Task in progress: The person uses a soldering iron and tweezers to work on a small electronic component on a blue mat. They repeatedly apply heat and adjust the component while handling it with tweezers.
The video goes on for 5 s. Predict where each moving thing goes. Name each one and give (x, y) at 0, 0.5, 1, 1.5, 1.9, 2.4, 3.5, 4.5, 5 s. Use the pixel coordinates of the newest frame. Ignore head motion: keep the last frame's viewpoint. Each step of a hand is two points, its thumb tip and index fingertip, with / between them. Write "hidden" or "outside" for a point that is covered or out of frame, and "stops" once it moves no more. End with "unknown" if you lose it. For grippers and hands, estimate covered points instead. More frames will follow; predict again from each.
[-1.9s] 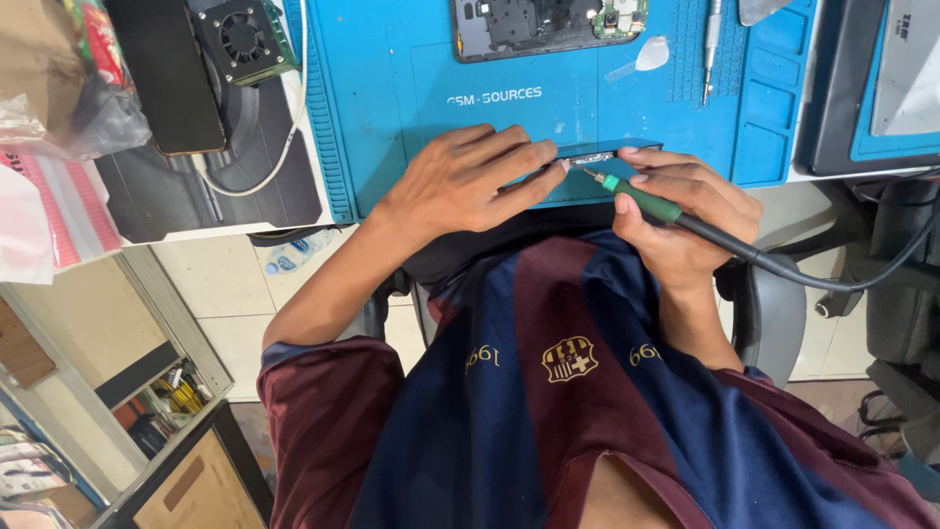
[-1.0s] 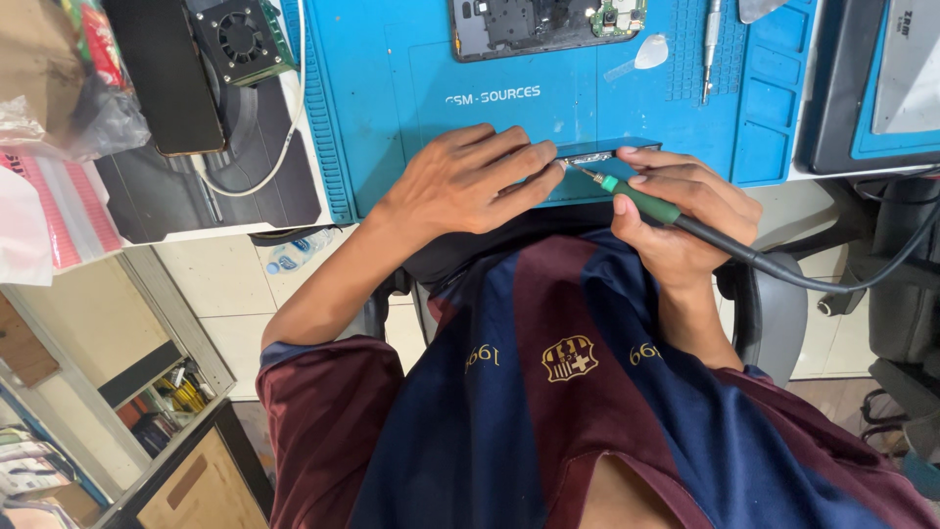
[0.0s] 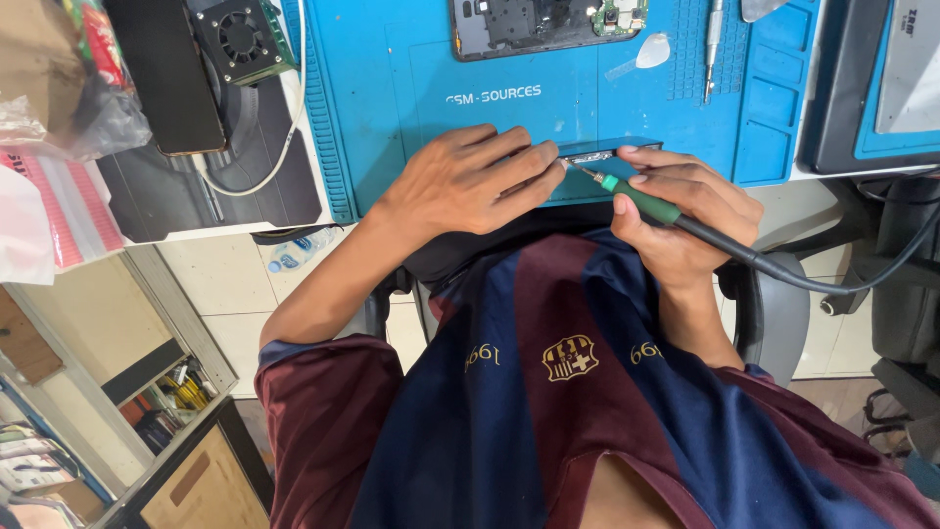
green-handled soldering iron: (673, 216) (674, 217) (673, 216) (674, 217) (684, 211) (692, 204) (678, 209) stops
left hand: (537, 176)/(556, 163) (533, 178)/(555, 161) (536, 175)/(555, 164) (532, 178)/(555, 166) (534, 180)/(556, 164) (551, 173)/(546, 162) (518, 141)/(501, 127) (541, 175)/(557, 159) (542, 169)/(575, 156)
right hand: (609, 189)/(641, 177) (610, 190)/(641, 178) (609, 190)/(640, 177) (610, 189)/(641, 179) (623, 184)/(647, 176) (632, 176)/(655, 169) (617, 180)/(640, 170) stops

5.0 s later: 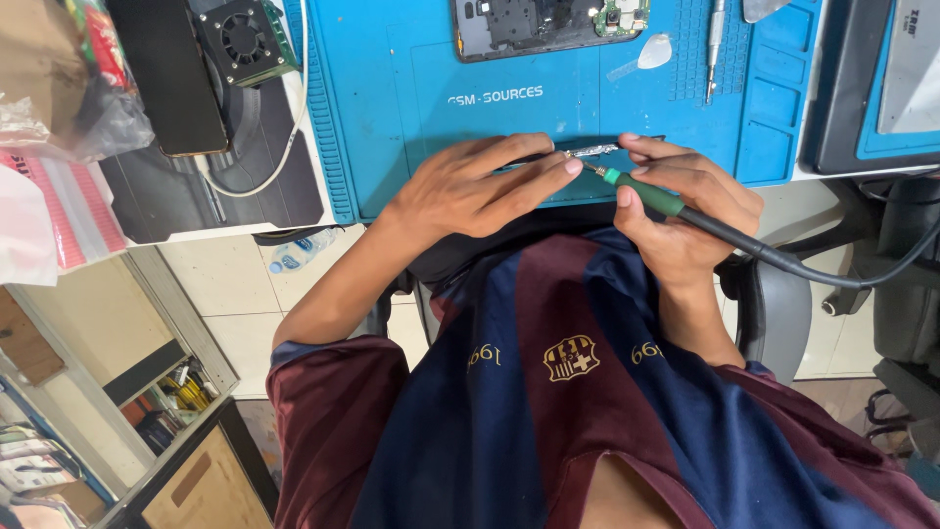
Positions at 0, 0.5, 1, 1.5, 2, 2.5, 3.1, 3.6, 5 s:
left hand: (542, 169)/(575, 156) (546, 168)/(582, 152) (543, 165)/(575, 154) (542, 173)/(572, 163) (550, 180)/(580, 164) (544, 172)/(567, 159) (540, 177)/(556, 157) stops

